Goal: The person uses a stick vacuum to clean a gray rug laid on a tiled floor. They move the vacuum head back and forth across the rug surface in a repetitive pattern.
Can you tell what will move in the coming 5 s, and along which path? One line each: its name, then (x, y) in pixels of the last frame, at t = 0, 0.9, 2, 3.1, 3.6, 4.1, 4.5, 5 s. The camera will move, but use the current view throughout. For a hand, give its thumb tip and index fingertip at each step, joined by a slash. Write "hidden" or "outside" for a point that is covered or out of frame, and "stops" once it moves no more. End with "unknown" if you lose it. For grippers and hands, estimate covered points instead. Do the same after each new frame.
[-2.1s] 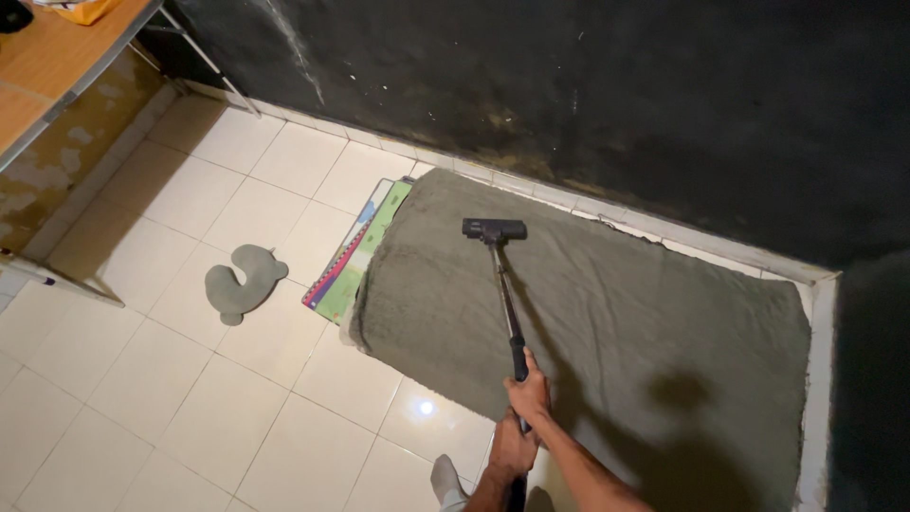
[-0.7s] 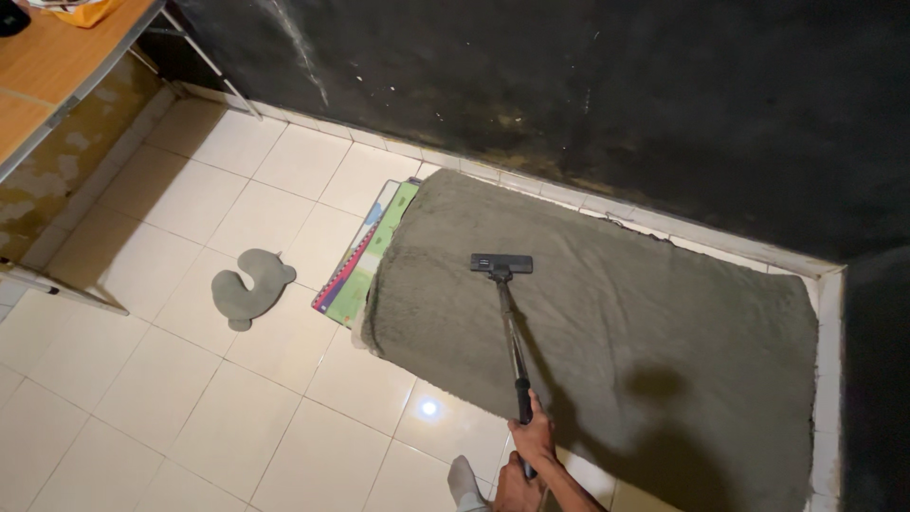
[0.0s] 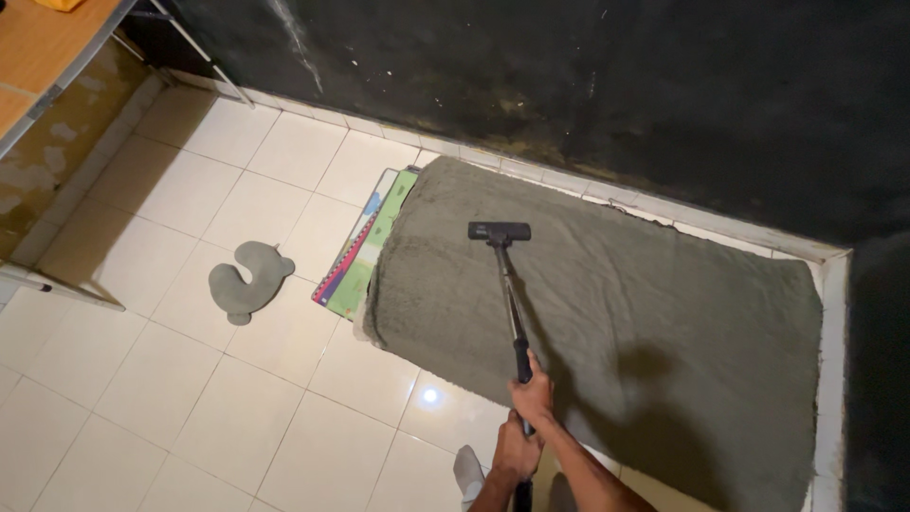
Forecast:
stick vacuum with metal wand and black head: (513, 313) (502, 327) (483, 336) (485, 314) (486, 321) (486, 331) (486, 329) (482, 309)
left hand: (543, 431)/(522, 418) (531, 440)/(513, 433) (506, 457)/(488, 445) (516, 417)/(498, 405) (518, 428)/(501, 424) (523, 442)/(505, 431) (520, 440)/(499, 434) (511, 420)/(494, 414)
right hand: (513, 376)/(530, 343) (502, 390)/(519, 358) (478, 404)/(497, 372) (483, 371)/(500, 339) (481, 379)/(501, 343) (484, 394)/(504, 357) (483, 393)/(501, 358) (483, 375)/(499, 345)

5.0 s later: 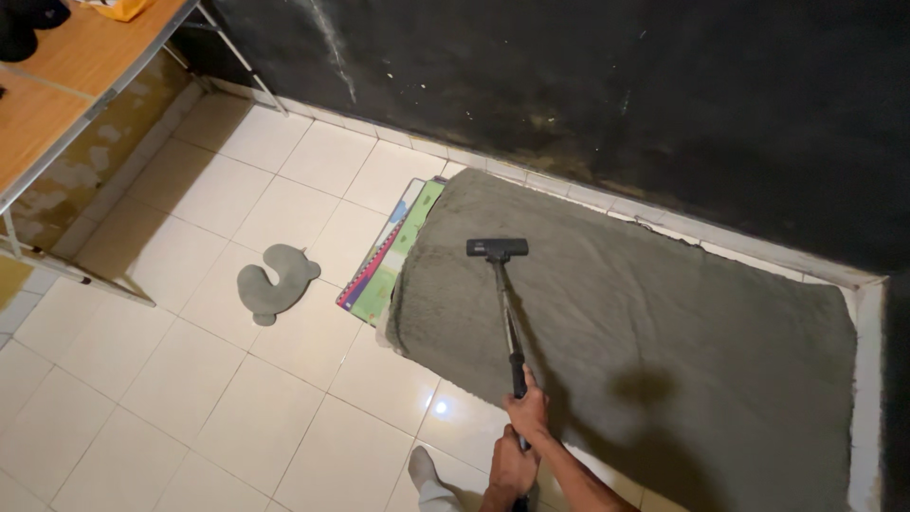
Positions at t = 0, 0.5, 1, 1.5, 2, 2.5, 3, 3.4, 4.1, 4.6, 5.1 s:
stick vacuum with metal wand and black head: (510, 327) (503, 309) (498, 334) (498, 357) (498, 357) (491, 332) (477, 299) (475, 312) (479, 350) (476, 348) (464, 307)
left hand: (539, 442)/(520, 435) (534, 410)/(516, 405) (532, 440)/(515, 438) (533, 472)/(516, 470) (527, 469)/(515, 465) (518, 444)/(507, 437) (504, 394)/(489, 390) (499, 407)/(488, 406) (505, 459)/(494, 459) (503, 464)/(491, 460) (489, 404)/(476, 402)
right hand: (509, 394)/(526, 364) (503, 368)/(520, 337) (500, 399)/(517, 364) (501, 431)/(519, 393) (499, 424)/(511, 416) (492, 400)/(505, 391) (479, 361)/(491, 354) (477, 371)/(490, 363) (479, 421)/(492, 410) (479, 420)/(488, 411) (464, 369)/(476, 362)

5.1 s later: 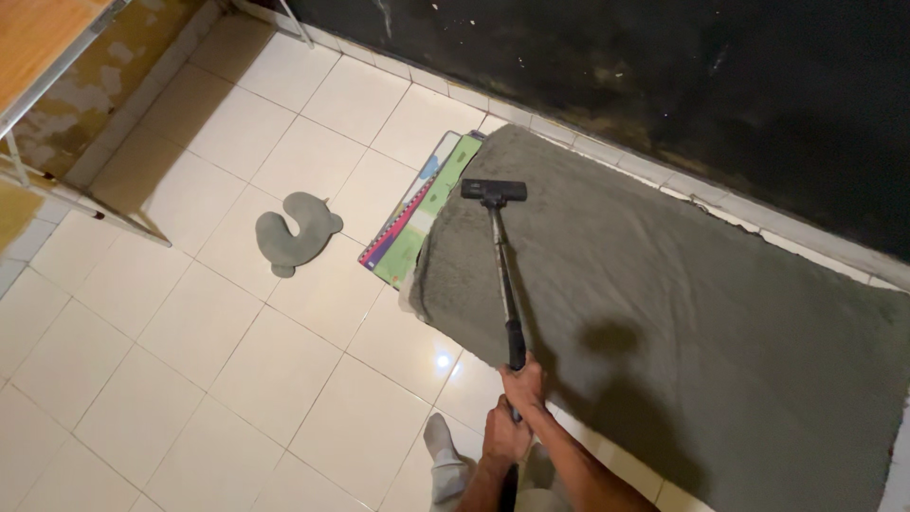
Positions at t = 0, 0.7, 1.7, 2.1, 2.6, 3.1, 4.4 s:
stick vacuum with metal wand and black head: (508, 297) (501, 283) (506, 357) (505, 350) (503, 289) (503, 285) (514, 373)
left hand: (533, 409)/(516, 402) (524, 382)/(513, 379) (539, 481)/(524, 471) (537, 474)/(522, 467) (528, 403)/(512, 395) (524, 388)/(512, 382) (553, 497)/(535, 484)
right hand: (503, 364)/(516, 357) (497, 345)/(510, 336) (505, 431)/(518, 416) (506, 425)/(517, 413) (500, 359)/(511, 343) (497, 348)/(511, 339) (515, 450)/(527, 437)

